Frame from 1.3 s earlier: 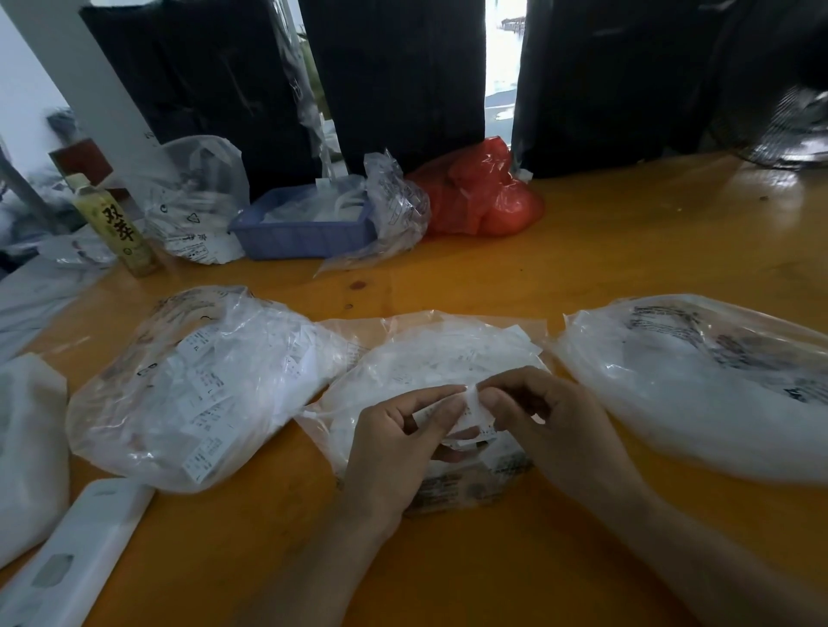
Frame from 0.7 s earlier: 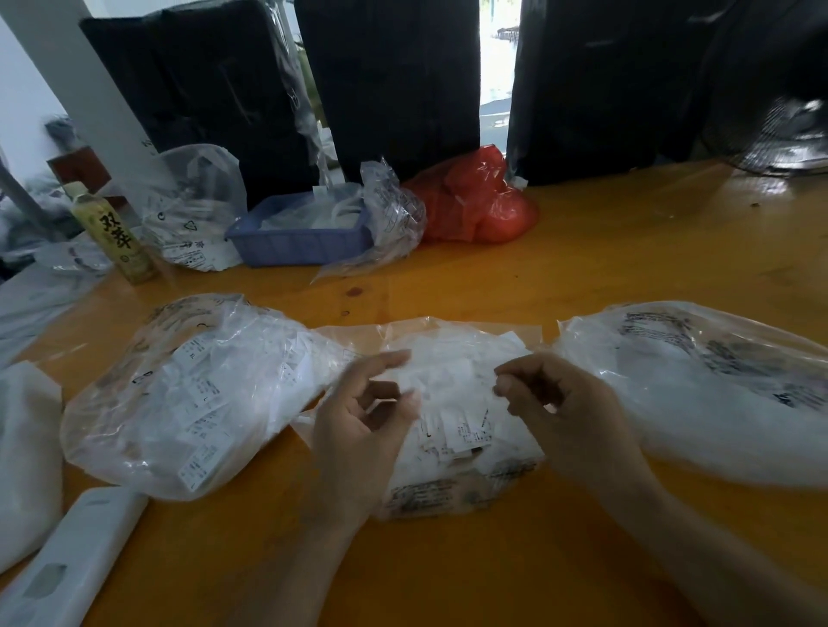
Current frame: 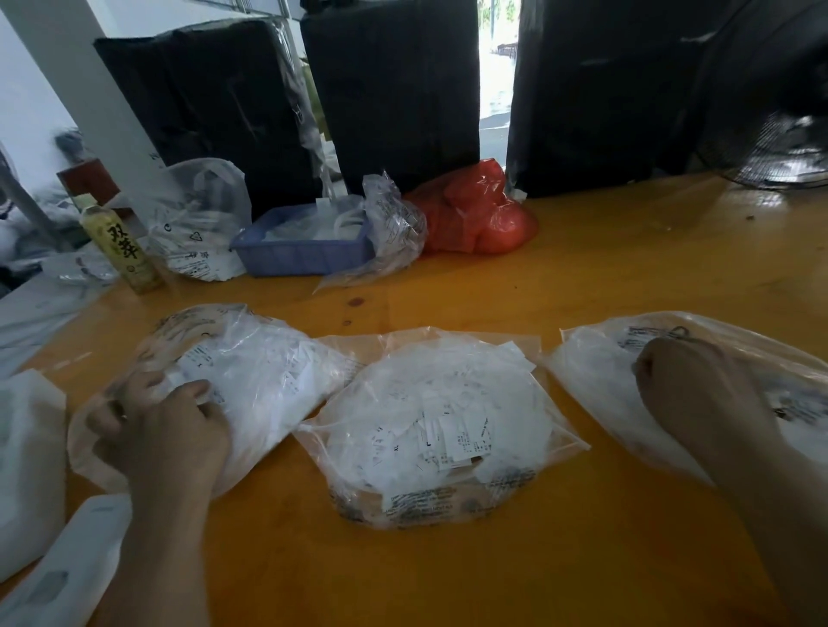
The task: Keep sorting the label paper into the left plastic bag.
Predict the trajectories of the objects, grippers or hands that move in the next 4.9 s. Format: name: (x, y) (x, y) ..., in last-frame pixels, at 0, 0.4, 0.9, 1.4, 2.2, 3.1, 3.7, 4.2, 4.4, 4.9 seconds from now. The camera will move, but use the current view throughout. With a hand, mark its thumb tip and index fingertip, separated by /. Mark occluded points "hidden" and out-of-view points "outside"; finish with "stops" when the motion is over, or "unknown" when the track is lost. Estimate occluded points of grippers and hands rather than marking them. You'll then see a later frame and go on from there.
small white printed label: hidden hidden hidden hidden hidden (503, 376) (484, 400) (473, 429) (468, 428) (442, 414)
left hand: (200, 408)/(198, 395) (187, 391)/(187, 344) (477, 417)/(471, 395) (457, 403)/(442, 397) (415, 400)/(416, 389) (428, 407)/(432, 391) (456, 417)/(453, 400) (452, 416)/(453, 400) (445, 413)/(444, 397) (457, 416)/(445, 386)
right hand: (651, 357)/(656, 390) (635, 335)/(634, 353) (472, 417)/(474, 431) (483, 404)/(483, 427) (453, 451)/(445, 424) (503, 390)/(508, 387) (501, 395)/(490, 380) (486, 416)/(465, 378) (487, 409)/(489, 389) (481, 411)/(481, 393)

